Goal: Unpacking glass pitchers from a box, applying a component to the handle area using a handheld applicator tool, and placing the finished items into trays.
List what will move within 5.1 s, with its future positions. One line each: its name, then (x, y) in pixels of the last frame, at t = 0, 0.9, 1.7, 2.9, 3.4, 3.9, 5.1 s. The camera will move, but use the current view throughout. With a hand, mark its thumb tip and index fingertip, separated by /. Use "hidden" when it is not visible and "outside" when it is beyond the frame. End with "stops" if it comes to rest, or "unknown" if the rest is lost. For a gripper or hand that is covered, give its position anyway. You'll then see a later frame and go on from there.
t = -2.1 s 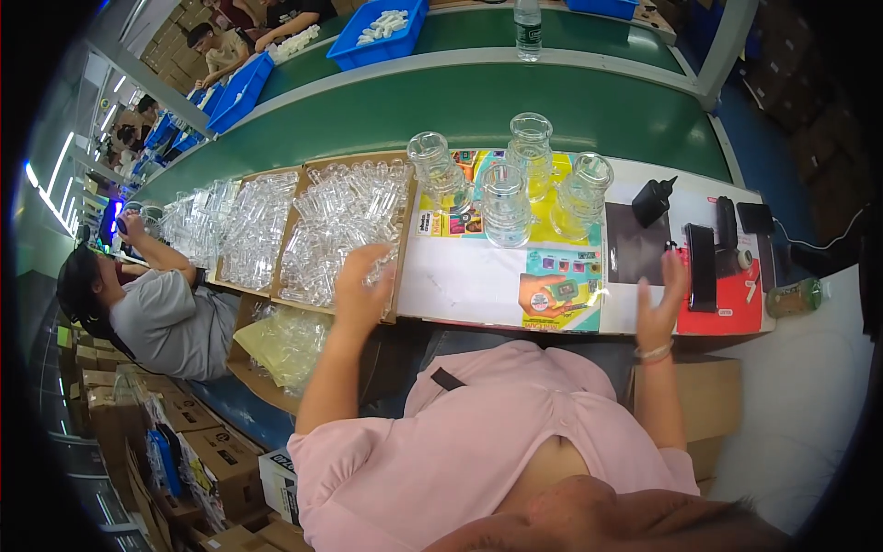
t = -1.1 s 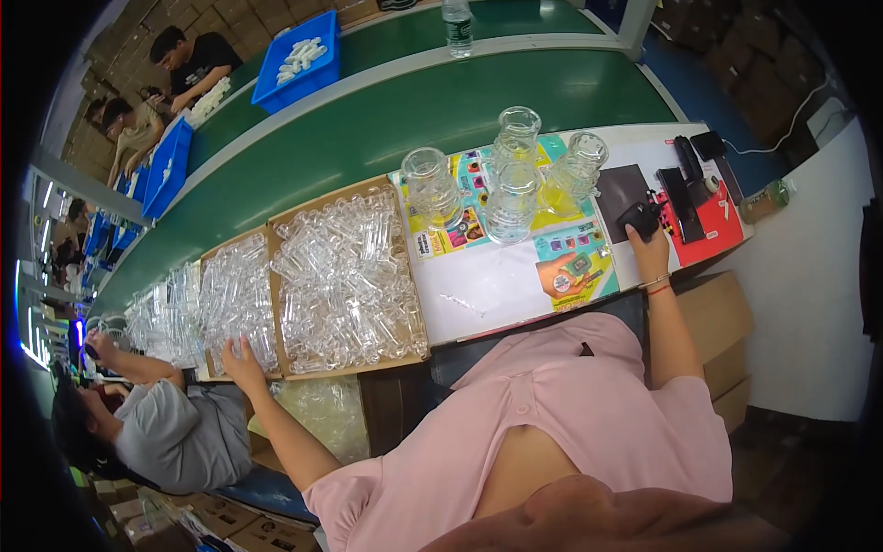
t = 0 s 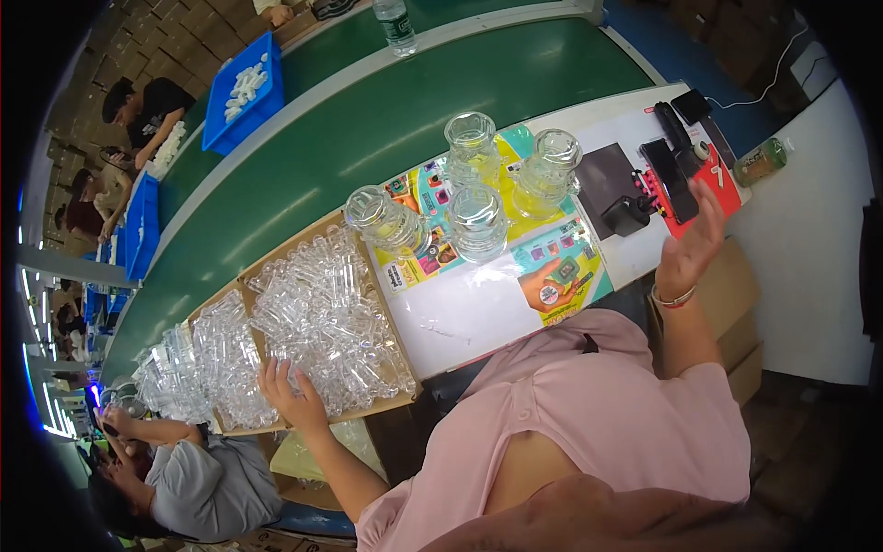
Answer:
black glue bottle with nozzle: (626, 214) (626, 214) (626, 214) (626, 214) (626, 214) (626, 214) (621, 196)
clear glass pitcher: (477, 222) (477, 222) (477, 222) (478, 225) (454, 203) (479, 213) (480, 218)
clear glass pitcher: (548, 171) (548, 171) (541, 171) (547, 186) (535, 155) (546, 154) (538, 158)
left hand: (292, 373)/(281, 363) (298, 366)/(282, 355) (434, 300)/(388, 268) (488, 235)/(450, 189) (468, 214)/(426, 176) (493, 224)/(442, 188) (266, 402)/(257, 406)
right hand: (660, 229)/(700, 191) (575, 173)/(557, 115) (542, 179)/(572, 128) (542, 202)/(561, 159) (527, 164)/(550, 126) (542, 170)/(569, 124) (607, 212)/(618, 197)

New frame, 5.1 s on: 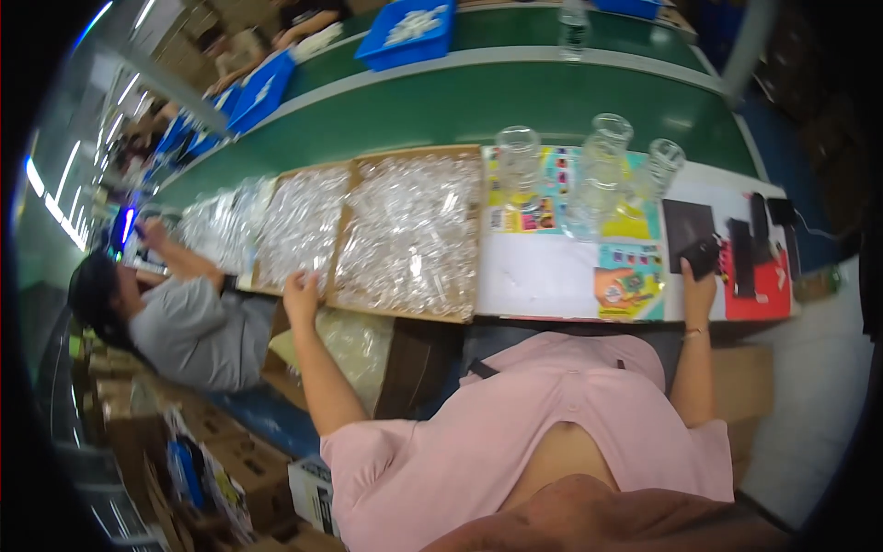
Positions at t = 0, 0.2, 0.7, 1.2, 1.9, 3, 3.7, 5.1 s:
black glue bottle with nozzle: (701, 257) (712, 267) (681, 293) (767, 277) (729, 234) (695, 268) (669, 299) (658, 323)
clear glass handle: (299, 275) (281, 273) (550, 289) (608, 281) (605, 278) (602, 261) (601, 265) (587, 268)
left hand: (315, 272)/(303, 272) (287, 267)/(282, 262) (508, 292)/(511, 273) (581, 299)/(578, 269) (581, 303)/(575, 274) (580, 293)/(570, 260) (579, 301)/(568, 269) (571, 294)/(570, 267)
right hand: (686, 261)/(698, 255) (697, 267)/(706, 261) (680, 318)/(696, 284) (788, 308)/(785, 261) (760, 230)/(737, 217) (728, 270)/(715, 234) (679, 315)/(687, 263) (651, 333)/(680, 291)

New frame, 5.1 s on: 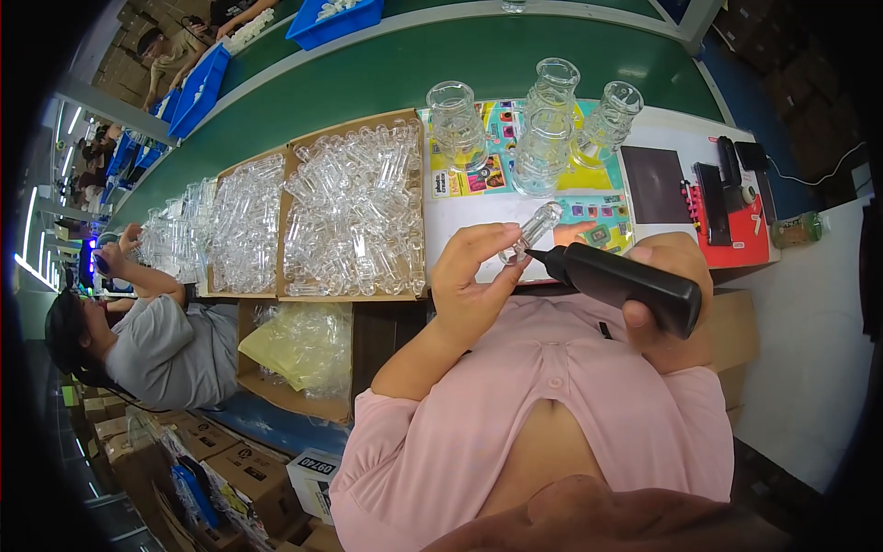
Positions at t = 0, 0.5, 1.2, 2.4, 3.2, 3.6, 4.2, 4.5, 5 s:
black glue bottle with nozzle: (624, 286) (633, 300) (618, 308) (656, 193) (654, 205) (661, 212) (662, 210) (666, 216) (660, 245)
clear glass handle: (531, 232) (536, 260) (522, 255) (477, 170) (490, 185) stops
clear glass handle: hidden hidden hidden hidden (460, 209) (558, 237) (536, 219) (555, 237) (549, 225)
left hand: (520, 260)/(514, 232) (529, 275)/(513, 227) (525, 274)/(503, 237) (501, 200)/(488, 171) (446, 211)/(432, 185) (553, 250)/(559, 213) (517, 236)/(518, 223) (510, 228)/(520, 214) (533, 264)/(523, 224)
right hand: (616, 301)/(646, 250) (619, 332)/(655, 270) (605, 352)/(641, 289) (687, 182)/(673, 174) (686, 182)/(672, 195) (694, 192)/(678, 201) (696, 191)/(680, 206) (703, 195)/(686, 198) (695, 252)/(670, 206)

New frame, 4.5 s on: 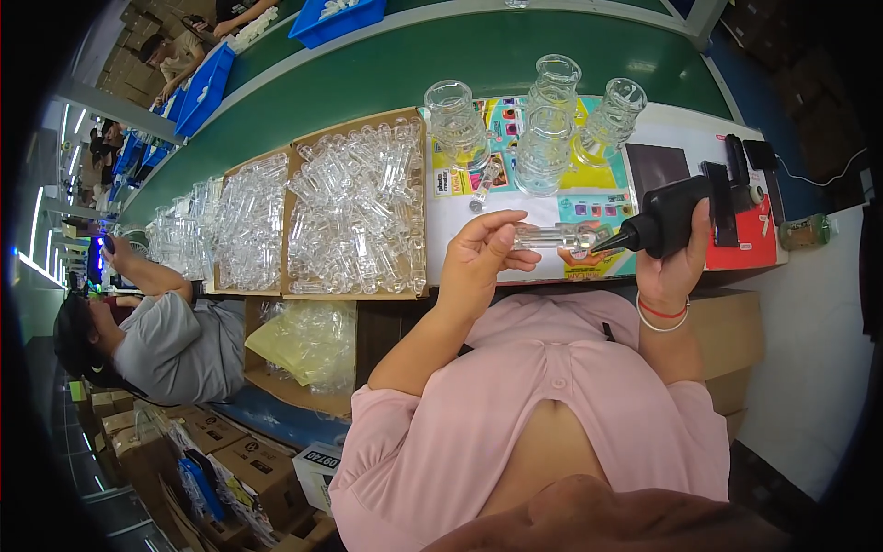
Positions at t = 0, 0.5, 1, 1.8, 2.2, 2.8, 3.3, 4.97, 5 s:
black glue bottle with nozzle: (669, 218) (660, 251) (643, 280) (641, 293) (628, 317) (637, 324) (636, 325) (717, 170) (715, 169)
clear glass handle: (555, 239) (549, 227) (552, 229) (543, 235) (536, 241) (552, 271) (553, 272) (552, 244) (551, 243)
left hand: (509, 229)/(520, 215) (532, 266)/(522, 225) (533, 276)/(521, 229) (524, 274)/(524, 238) (520, 272)/(520, 234) (528, 286)/(511, 248) (532, 287)/(512, 248) (537, 244)/(530, 214) (540, 240)/(534, 212)
right hand: (707, 197)/(689, 200) (695, 259)/(671, 210) (662, 313)/(662, 239) (643, 309)/(657, 255) (604, 347)/(644, 293) (613, 369)/(652, 307) (610, 372)/(651, 313) (724, 194)/(718, 172) (721, 190)/(715, 169)

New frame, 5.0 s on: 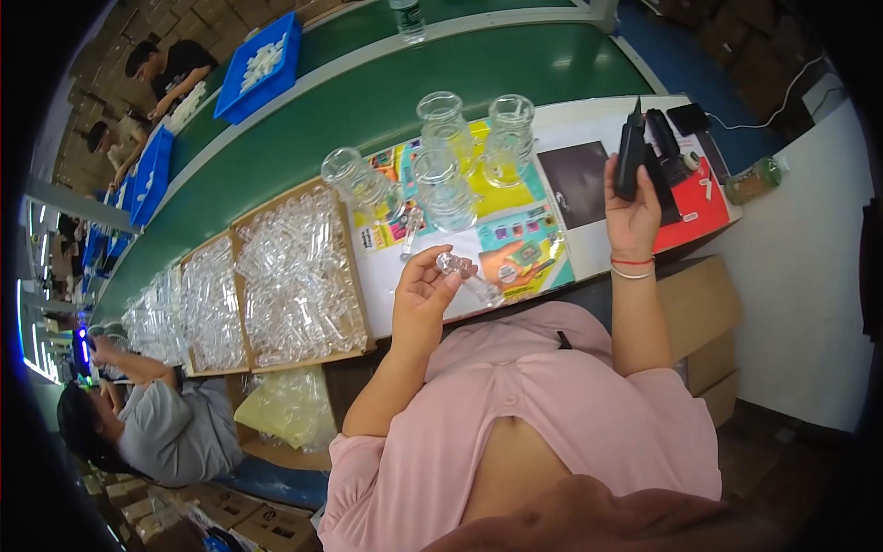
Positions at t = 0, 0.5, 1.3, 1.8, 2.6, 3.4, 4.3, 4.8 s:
black glue bottle with nozzle: (631, 155) (597, 153) stops
clear glass pitcher: (444, 189) (444, 189) (444, 189) (444, 189) (444, 189) (456, 196) (477, 259) (478, 262)
clear glass handle: (470, 277) (493, 273) (484, 273) (485, 276) (526, 273) (559, 265) (547, 285) (538, 283)
black smartphone: (662, 189) (662, 189) (648, 170) (656, 167) (675, 182) stops
left hand: (458, 278)/(449, 251) (480, 257)/(482, 243) (475, 255)/(484, 253) (475, 258)/(485, 259) (494, 264)/(473, 246) (472, 221)/(431, 184) (485, 321)/(444, 242) (497, 326)/(450, 248)
right hand: (645, 173)/(635, 153) (597, 167)/(612, 148) (651, 189)/(667, 168) (648, 188)/(671, 167) (535, 278)/(531, 244) (564, 264)/(565, 234) (555, 286)/(549, 240) (542, 301)/(547, 257)

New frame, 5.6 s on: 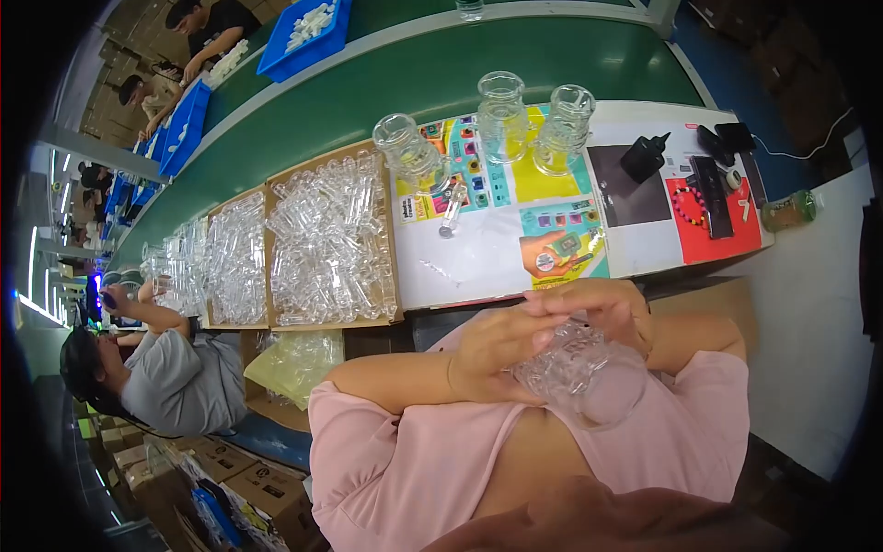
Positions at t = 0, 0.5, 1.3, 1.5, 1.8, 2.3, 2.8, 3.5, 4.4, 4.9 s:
clear glass pitcher: (579, 373) (496, 257) (537, 367) (539, 403) (431, 281) (398, 282) (386, 281) (429, 272) (491, 405) (423, 255)
clear glass handle: (453, 208) (453, 208) (453, 208) (453, 208) (453, 208) (453, 208) (460, 209) (508, 274) (440, 286) (402, 292)
clear glass handle: (561, 293) (551, 306) hidden hidden hidden (450, 287) (407, 327) (403, 316) (464, 286) (499, 269)
left hand: (549, 398)/(552, 333) (488, 306)/(461, 236) (519, 372)/(535, 303) (513, 411)/(549, 361) (478, 343)/(465, 275) (380, 307)/(407, 260) (386, 312)/(379, 268) (448, 318)/(424, 258) (483, 411)/(490, 385) (433, 295)/(404, 228)
right hand: (635, 306)/(552, 306) (539, 187)/(498, 216) (564, 329)/(499, 316) (584, 371)/(516, 377) (511, 259)/(496, 199) (450, 306)/(422, 271) (482, 212)/(468, 194) (510, 294)/(495, 250) (524, 413)/(461, 371) (530, 187)/(489, 186)

